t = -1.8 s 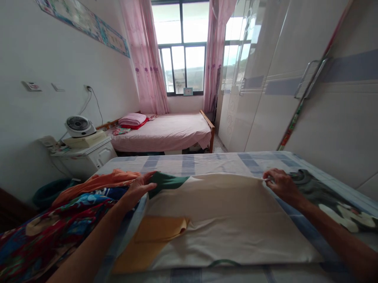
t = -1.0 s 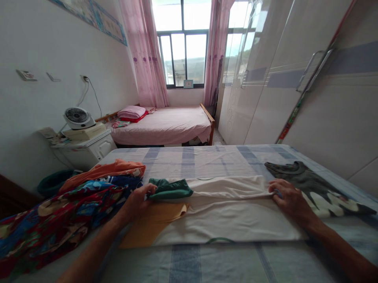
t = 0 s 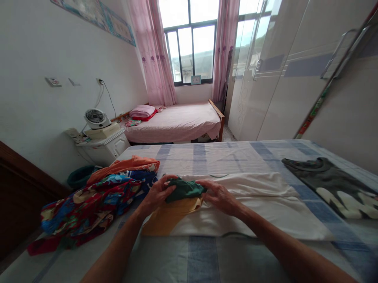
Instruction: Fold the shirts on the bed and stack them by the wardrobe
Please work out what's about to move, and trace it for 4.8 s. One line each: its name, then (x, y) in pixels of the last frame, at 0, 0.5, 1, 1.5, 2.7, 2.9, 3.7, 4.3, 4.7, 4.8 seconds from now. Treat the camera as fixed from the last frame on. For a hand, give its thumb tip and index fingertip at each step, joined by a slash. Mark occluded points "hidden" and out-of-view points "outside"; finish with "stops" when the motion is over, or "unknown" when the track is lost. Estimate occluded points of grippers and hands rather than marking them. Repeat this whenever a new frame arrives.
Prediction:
white T-shirt with green and yellow sleeves: (230, 197) (229, 196) (235, 196) (223, 204) (224, 202) (221, 205) (235, 206) (237, 204) (264, 209) (263, 210)
left hand: (177, 188)/(178, 180) (176, 192)/(176, 176) (167, 183)/(167, 177) (167, 177)/(169, 177) (164, 192)/(161, 191) (165, 195)/(158, 205) (174, 197)/(174, 200) (206, 180)/(203, 176) (257, 185)/(257, 188) (240, 187)/(241, 185)
right hand: (204, 195)/(196, 183) (200, 195)/(196, 191) (205, 197)/(200, 193) (273, 174)/(270, 171) (268, 188)/(260, 176) (224, 201)/(214, 186) (217, 199)/(213, 192) (237, 182)/(226, 175) (284, 179)/(262, 183) (276, 187)/(261, 183)

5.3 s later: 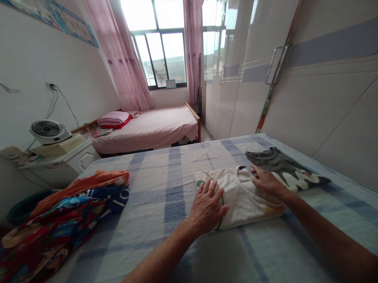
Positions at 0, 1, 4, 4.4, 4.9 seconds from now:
white T-shirt with green and yellow sleeves: (236, 198) (230, 198) (288, 173) stops
left hand: (228, 206)/(225, 188) (207, 190)/(205, 181) (205, 228)/(212, 223) (123, 188)/(126, 178) (120, 189)/(117, 189)
right hand: (253, 176)/(248, 163) (241, 177)/(237, 171) (238, 168)/(240, 159) (221, 181)/(219, 174) (221, 182)/(219, 177)

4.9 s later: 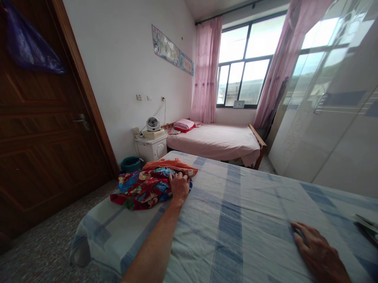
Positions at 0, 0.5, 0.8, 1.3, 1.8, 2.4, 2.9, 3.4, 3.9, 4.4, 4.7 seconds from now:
orange Snoopy T-shirt: (169, 165) (171, 165) (185, 160) (266, 251) (271, 254) (244, 236) (245, 235) (254, 193) (251, 199) (267, 230) (267, 230)
left hand: (190, 179)/(188, 177) (190, 174)/(190, 172) (196, 161)/(198, 163) (233, 202)/(229, 195) (217, 197)/(214, 192) (186, 199)/(186, 202) (204, 201)/(206, 202) (207, 163)/(205, 159) (202, 186)/(203, 187) (199, 191)/(196, 193) (209, 186)/(206, 183)
right hand: (296, 233)/(291, 225) (296, 234)/(290, 225) (296, 234)/(289, 225) (291, 235)/(282, 229) (300, 244)/(282, 242) (356, 251)/(346, 246) (333, 265)/(334, 273) (333, 197)/(328, 194) (314, 247)/(308, 245) outside (349, 243)/(342, 239)

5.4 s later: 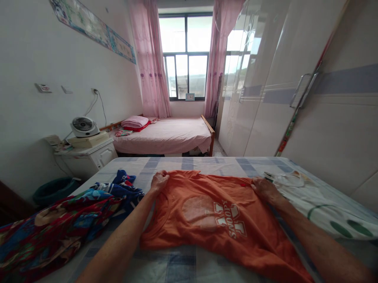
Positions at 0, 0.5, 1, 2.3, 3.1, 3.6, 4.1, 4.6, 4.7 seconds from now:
orange Snoopy T-shirt: (214, 212) (213, 208) (213, 241) (200, 207) (201, 214) stops
left hand: (168, 175)/(169, 178) (115, 165)/(116, 162) (104, 140)/(113, 137) (148, 259)/(154, 265) (159, 207)/(163, 196) (161, 206)/(164, 197) (159, 192)/(149, 199) (164, 190)/(161, 182) (166, 189)/(165, 181)
right hand: (252, 184)/(253, 187) (346, 177)/(332, 168) (328, 136)/(322, 130) (284, 240)/(279, 237) (239, 210)/(232, 194) (237, 194)/(239, 186) (237, 187)/(242, 188) (238, 184)/(237, 175) (240, 185)/(236, 177)

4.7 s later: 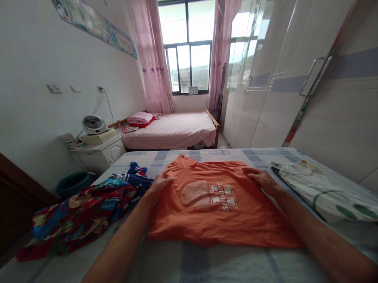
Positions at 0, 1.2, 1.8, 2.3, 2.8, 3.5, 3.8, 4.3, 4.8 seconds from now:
orange Snoopy T-shirt: (211, 200) (207, 181) (208, 185) (208, 189) (207, 188) (215, 198) (213, 206) (211, 209) (214, 209)
left hand: (176, 178)/(175, 171) (168, 185)/(165, 178) (165, 200)/(168, 190) (164, 207)/(167, 202) (173, 188)/(172, 182) (156, 232)/(162, 227) (158, 258)/(166, 252) outside/(175, 277) (172, 171)/(172, 167)
right hand: (247, 174)/(242, 167) (262, 185)/(259, 180) (268, 185)/(262, 178) (269, 189)/(265, 186) (263, 187)/(259, 184) (297, 213)/(293, 206) (297, 225)/(295, 224) (316, 234)/(315, 237) (246, 168)/(245, 169)

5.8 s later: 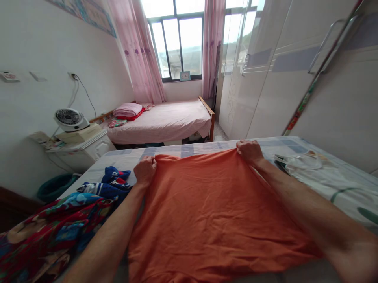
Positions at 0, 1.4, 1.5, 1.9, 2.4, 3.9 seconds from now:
orange Snoopy T-shirt: (210, 212) (208, 218) (207, 207) (206, 194) (204, 203) (204, 203)
left hand: (154, 160)/(154, 159) outside (149, 254)/(156, 254) (155, 228)/(151, 206) (141, 238)/(145, 217) (165, 161)/(165, 160)
right hand: (239, 147)/(238, 147) (318, 230)/(310, 228) (302, 203)/(296, 204) (268, 190)/(264, 178) (284, 196)/(275, 186) (239, 158)/(236, 160)

